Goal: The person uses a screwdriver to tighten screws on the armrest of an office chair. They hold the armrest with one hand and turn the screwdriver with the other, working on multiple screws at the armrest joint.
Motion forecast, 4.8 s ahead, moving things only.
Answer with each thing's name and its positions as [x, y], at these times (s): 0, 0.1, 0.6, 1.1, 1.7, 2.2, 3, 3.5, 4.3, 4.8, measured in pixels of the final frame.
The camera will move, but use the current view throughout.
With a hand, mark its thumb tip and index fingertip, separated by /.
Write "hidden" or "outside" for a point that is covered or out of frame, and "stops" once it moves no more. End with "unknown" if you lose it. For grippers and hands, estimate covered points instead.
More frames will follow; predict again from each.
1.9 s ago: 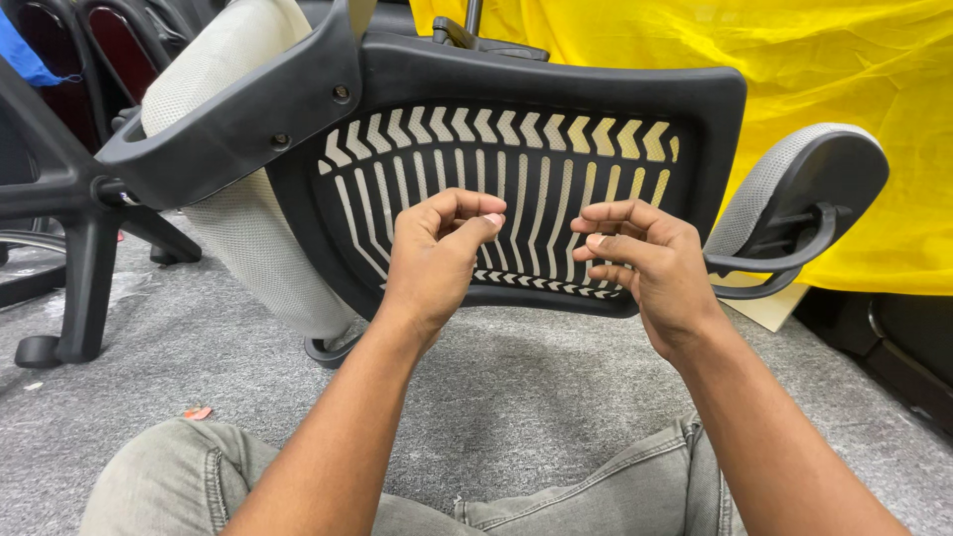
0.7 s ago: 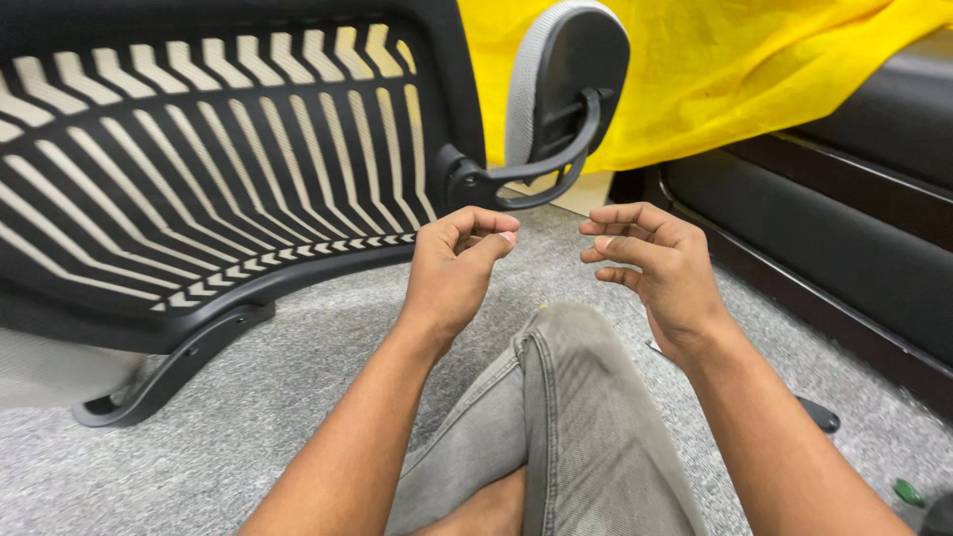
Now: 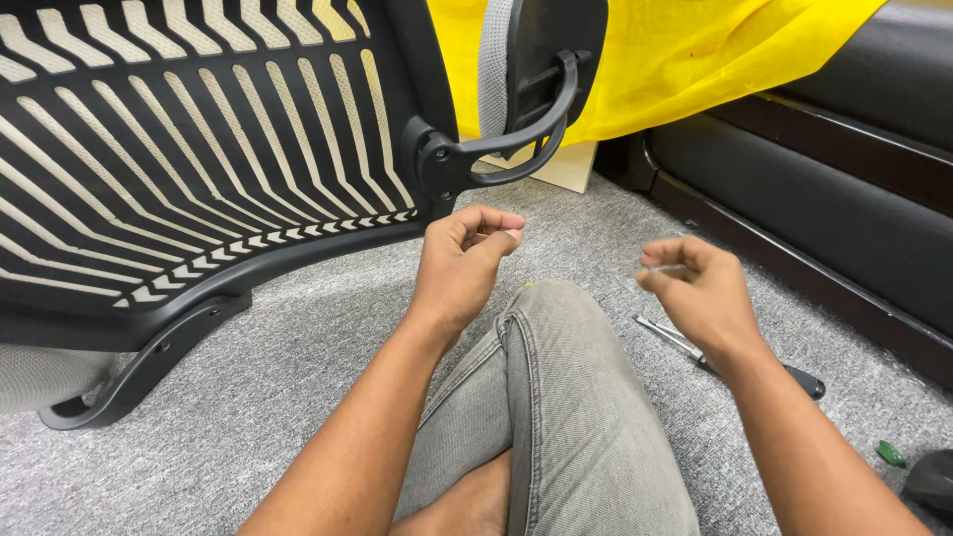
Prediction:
black-handled screwdriver: [697, 356] [697, 356] [726, 372] [736, 378] [685, 284] [568, 255] [527, 274] [535, 272] [538, 264] [523, 248]
left hand: [516, 234]/[523, 228] [518, 236]/[525, 229] [534, 246]/[541, 241] [530, 249]/[539, 243] [489, 217]/[495, 210] [451, 175]/[412, 138] [467, 178]/[455, 167] [464, 180]/[456, 168] [465, 174]/[458, 168] [462, 168]/[454, 168]
right hand: [644, 276]/[644, 257] [671, 306]/[675, 285] [742, 395]/[729, 366] [750, 398]/[742, 373] [676, 281]/[684, 264] [561, 248]/[567, 233] [529, 285]/[524, 262] [550, 263]/[536, 275] [560, 252]/[539, 263] [528, 246]/[521, 271]

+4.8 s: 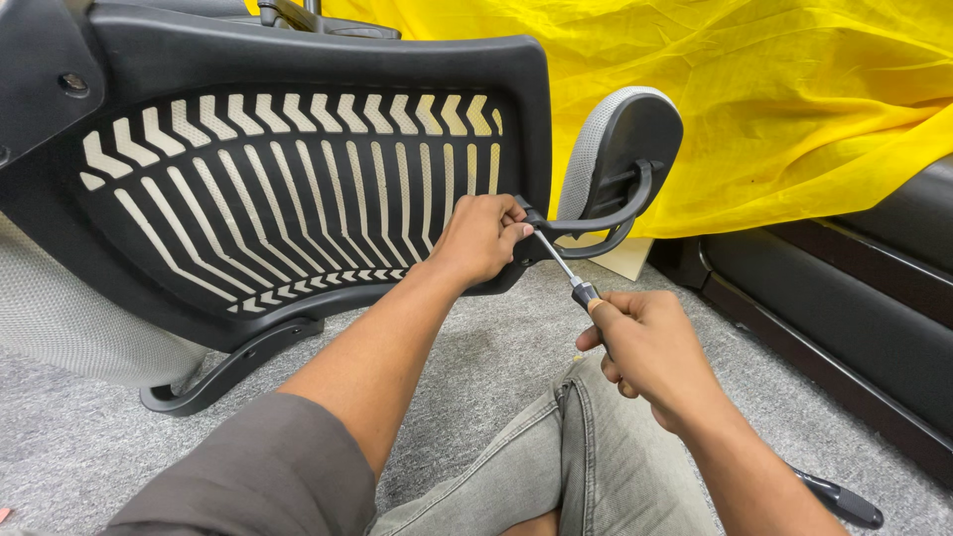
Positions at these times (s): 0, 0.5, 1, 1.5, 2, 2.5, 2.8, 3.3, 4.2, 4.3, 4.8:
left hand: [529, 228]/[520, 228] [529, 230]/[521, 225] [522, 205]/[558, 174] [518, 241]/[525, 170] [522, 249]/[526, 163] [518, 250]/[521, 167] [515, 249]/[526, 172] [505, 247]/[520, 178] [513, 249]/[527, 173] stops
right hand: [589, 301]/[577, 323] [608, 309]/[588, 324] [610, 310]/[585, 318] [614, 313]/[596, 318] [607, 312]/[602, 324] [603, 317]/[596, 324] [602, 312]/[582, 317] [588, 311]/[582, 326] [599, 310]/[577, 317] stops

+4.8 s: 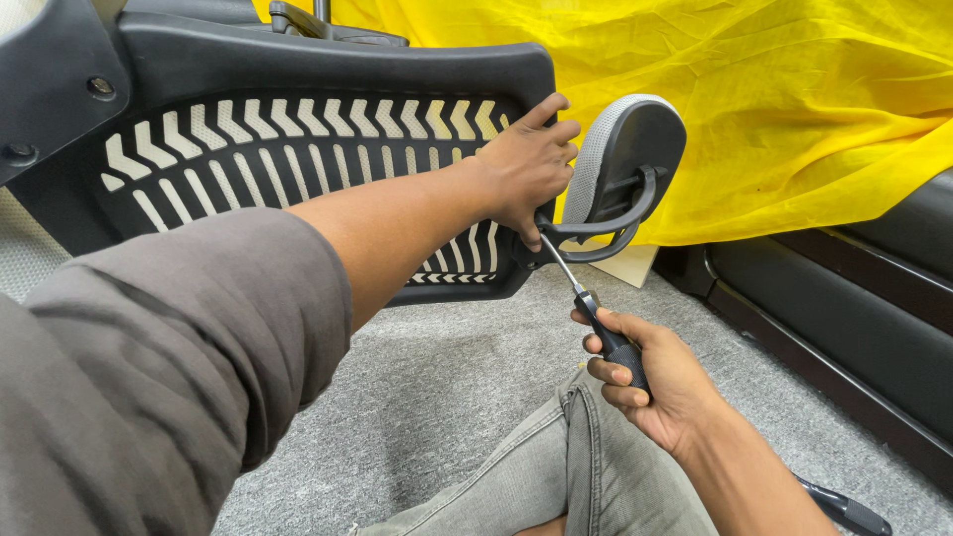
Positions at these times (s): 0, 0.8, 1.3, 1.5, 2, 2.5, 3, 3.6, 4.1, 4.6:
right hand: [604, 313]/[580, 320] [602, 310]/[594, 323] [594, 323]/[594, 310] [601, 323]/[578, 323] [608, 319]/[576, 331] [586, 334]/[596, 324] [615, 312]/[582, 327] [580, 325]/[574, 329] [605, 318]/[588, 328] [612, 309]/[590, 318]

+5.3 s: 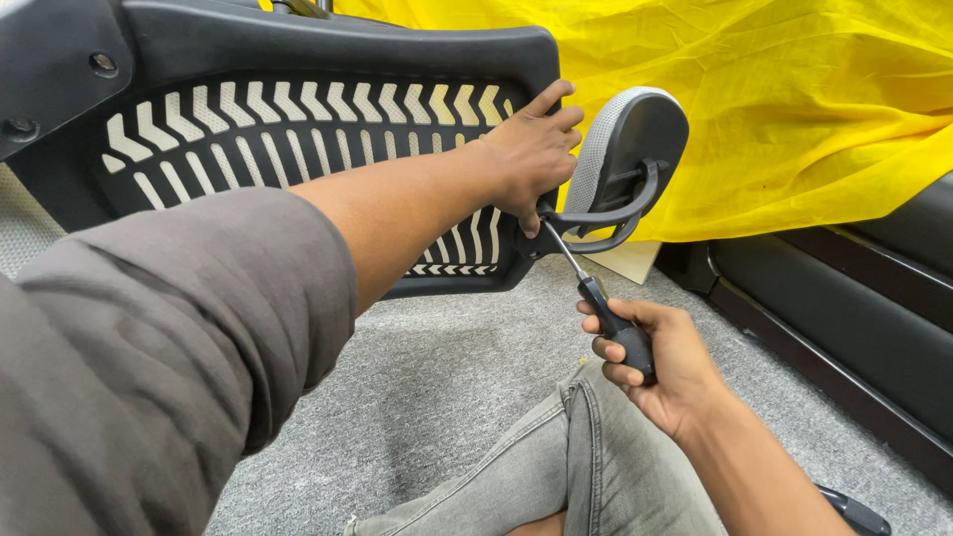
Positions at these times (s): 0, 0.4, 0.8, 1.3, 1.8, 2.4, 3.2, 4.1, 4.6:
left hand: [524, 237]/[538, 173] [525, 238]/[565, 209] [509, 226]/[541, 205] [513, 222]/[551, 209] stops
right hand: [616, 301]/[590, 309] [618, 304]/[594, 309] [620, 305]/[595, 310] [620, 300]/[595, 308] [591, 306]/[579, 331] [591, 312]/[591, 303] [605, 305]/[585, 294] [595, 315]/[585, 288] [599, 322]/[597, 275]

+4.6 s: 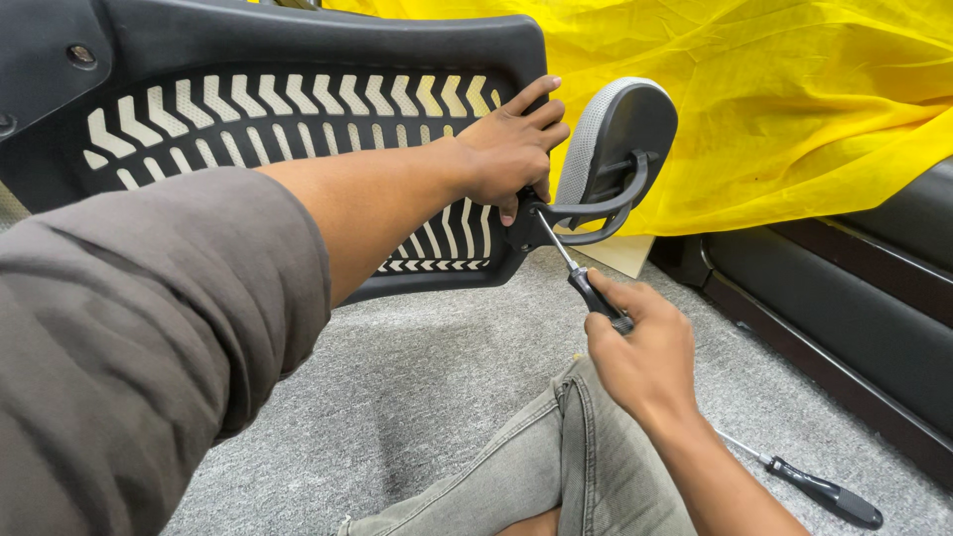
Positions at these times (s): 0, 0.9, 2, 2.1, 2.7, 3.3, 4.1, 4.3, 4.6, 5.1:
right hand: [595, 318]/[593, 271] [568, 314]/[572, 291] [597, 302]/[580, 294] [588, 310]/[580, 285] [581, 321]/[595, 276] [580, 310]/[589, 289] [597, 312]/[590, 296] [605, 307]/[593, 293] [606, 303]/[593, 292] [592, 307]/[601, 289]

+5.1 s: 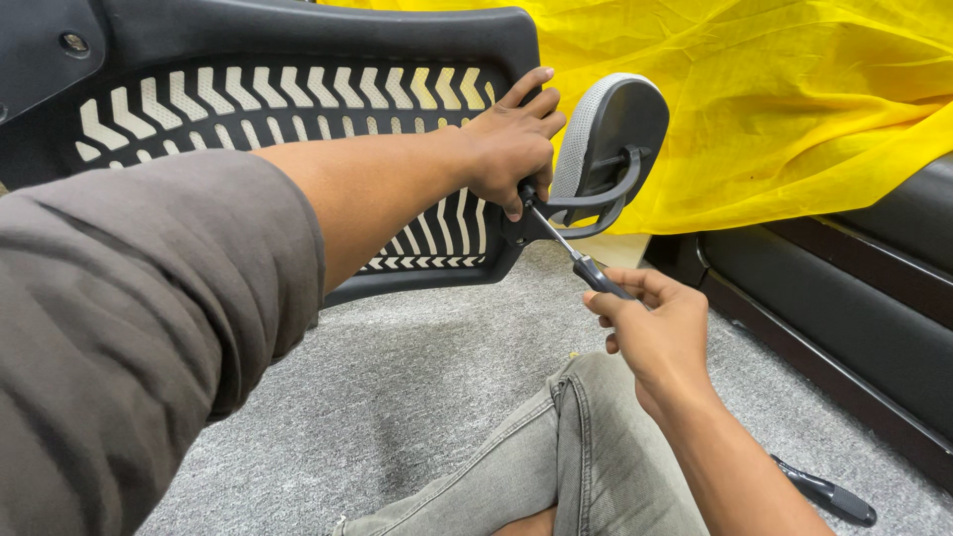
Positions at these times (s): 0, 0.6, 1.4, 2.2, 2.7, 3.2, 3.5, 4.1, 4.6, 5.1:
right hand: [587, 299]/[596, 281] [609, 287]/[593, 286] [599, 292]/[602, 282] [605, 280]/[577, 296] [582, 301]/[588, 297] [580, 301]/[581, 273] [586, 293]/[581, 285] [598, 283]/[588, 287] [592, 307]/[592, 274] [604, 280]/[590, 285]

